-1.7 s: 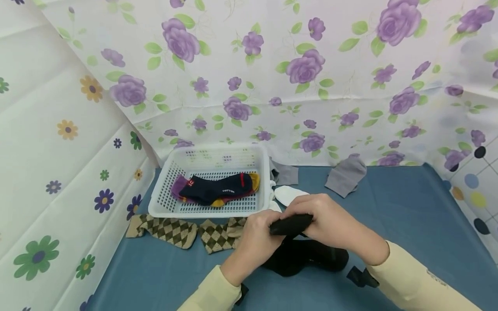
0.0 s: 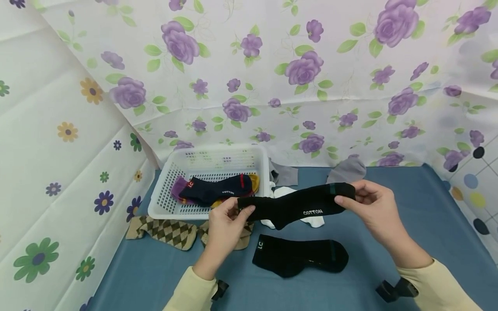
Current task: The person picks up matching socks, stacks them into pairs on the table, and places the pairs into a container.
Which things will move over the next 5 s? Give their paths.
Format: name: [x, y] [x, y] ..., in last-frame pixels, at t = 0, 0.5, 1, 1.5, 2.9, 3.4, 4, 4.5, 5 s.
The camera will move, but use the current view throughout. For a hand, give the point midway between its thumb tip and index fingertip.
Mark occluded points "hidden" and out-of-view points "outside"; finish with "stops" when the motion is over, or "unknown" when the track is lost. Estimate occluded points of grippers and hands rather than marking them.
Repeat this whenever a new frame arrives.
black COTTON sock: [296, 206] [296, 208] [299, 221] [304, 243] [301, 252] stops
left hand: [244, 211] [245, 210] [250, 209] [261, 227] [262, 238] [272, 243] [271, 251] [264, 237] [262, 239]
right hand: [335, 195] [341, 204] [351, 213] [347, 235] [331, 239] [317, 254] [317, 254] [327, 239] [327, 246]

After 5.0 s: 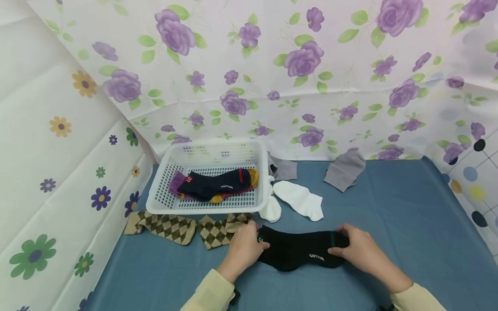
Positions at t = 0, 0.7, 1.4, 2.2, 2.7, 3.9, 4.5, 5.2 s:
black COTTON sock: [300, 248] [294, 238] [255, 197] [215, 179] [211, 177] [212, 180] stops
left hand: [261, 233] [251, 227] [214, 188] [180, 171] [177, 169] [181, 178] [182, 179] [194, 166]
right hand: [326, 239] [323, 233] [288, 192] [245, 167] [239, 167] [237, 165] [239, 172] [265, 160]

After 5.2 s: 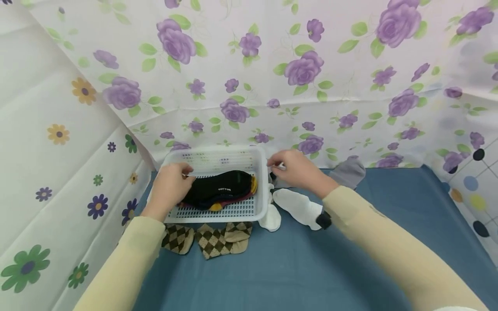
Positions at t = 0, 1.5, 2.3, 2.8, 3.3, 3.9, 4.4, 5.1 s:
white ankle sock: [296, 206] [296, 206] [295, 210] [285, 230] [279, 243] [296, 259] [296, 250] [297, 247]
left hand: [193, 174] [273, 246] [270, 240] [280, 234] [278, 229] [286, 251] [274, 239] [266, 231]
right hand: [265, 169] [305, 222] [303, 225] [277, 244] [281, 230] [285, 251] [305, 245] [315, 238]

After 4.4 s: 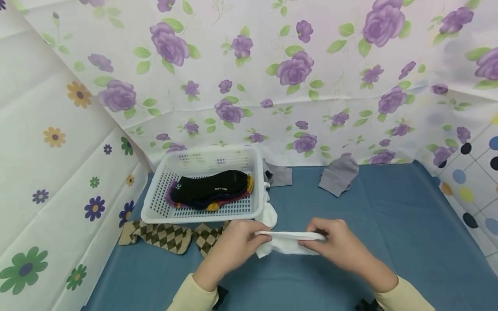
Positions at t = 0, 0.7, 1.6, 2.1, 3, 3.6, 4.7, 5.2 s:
white ankle sock: [289, 243] [291, 241] [295, 237] [291, 264] stops
white ankle sock: [268, 213] [268, 213] [268, 213] [268, 213] [268, 213] [268, 213] [274, 208] [295, 203]
left hand: [269, 235] [262, 228] [260, 234] [260, 264] [259, 262] [259, 262] [260, 260] [267, 227]
right hand: [300, 240] [310, 233] [326, 237] [324, 266] [309, 249] [271, 201] [281, 208] [301, 199]

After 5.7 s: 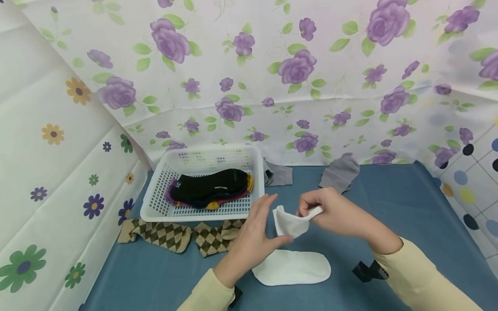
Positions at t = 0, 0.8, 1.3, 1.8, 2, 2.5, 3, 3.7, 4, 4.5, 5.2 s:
white ankle sock: [292, 222] [294, 213] [289, 215] [291, 213] [290, 216] [290, 219] [293, 223] [296, 263] [295, 265] stops
left hand: [281, 215] [265, 216] [259, 210] [259, 216] [257, 213] [263, 217] [261, 219] [265, 250] [263, 255] [263, 251] [264, 255]
right hand: [305, 214] [310, 203] [314, 202] [316, 196] [314, 201] [315, 207] [321, 210] [322, 257] [319, 258] [317, 255] [314, 259]

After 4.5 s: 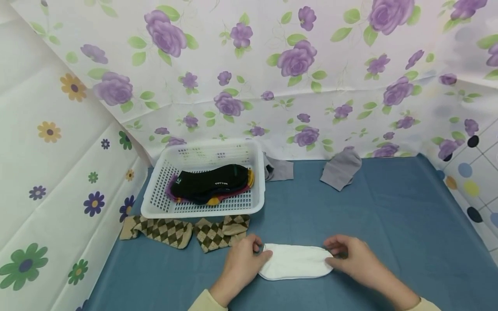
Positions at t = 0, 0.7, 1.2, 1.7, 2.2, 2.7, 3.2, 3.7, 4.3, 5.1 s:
white ankle sock: [296, 261] [296, 261] [296, 262] [296, 263] [294, 257] [284, 236] [259, 210] [226, 182] [208, 167] [207, 174]
left hand: [264, 246] [265, 250] [266, 254] [266, 258] [268, 249] [256, 230] [229, 207] [197, 182] [180, 168] [180, 173]
right hand: [319, 249] [316, 253] [315, 254] [315, 255] [319, 256] [304, 233] [283, 201] [253, 174] [231, 159] [237, 166]

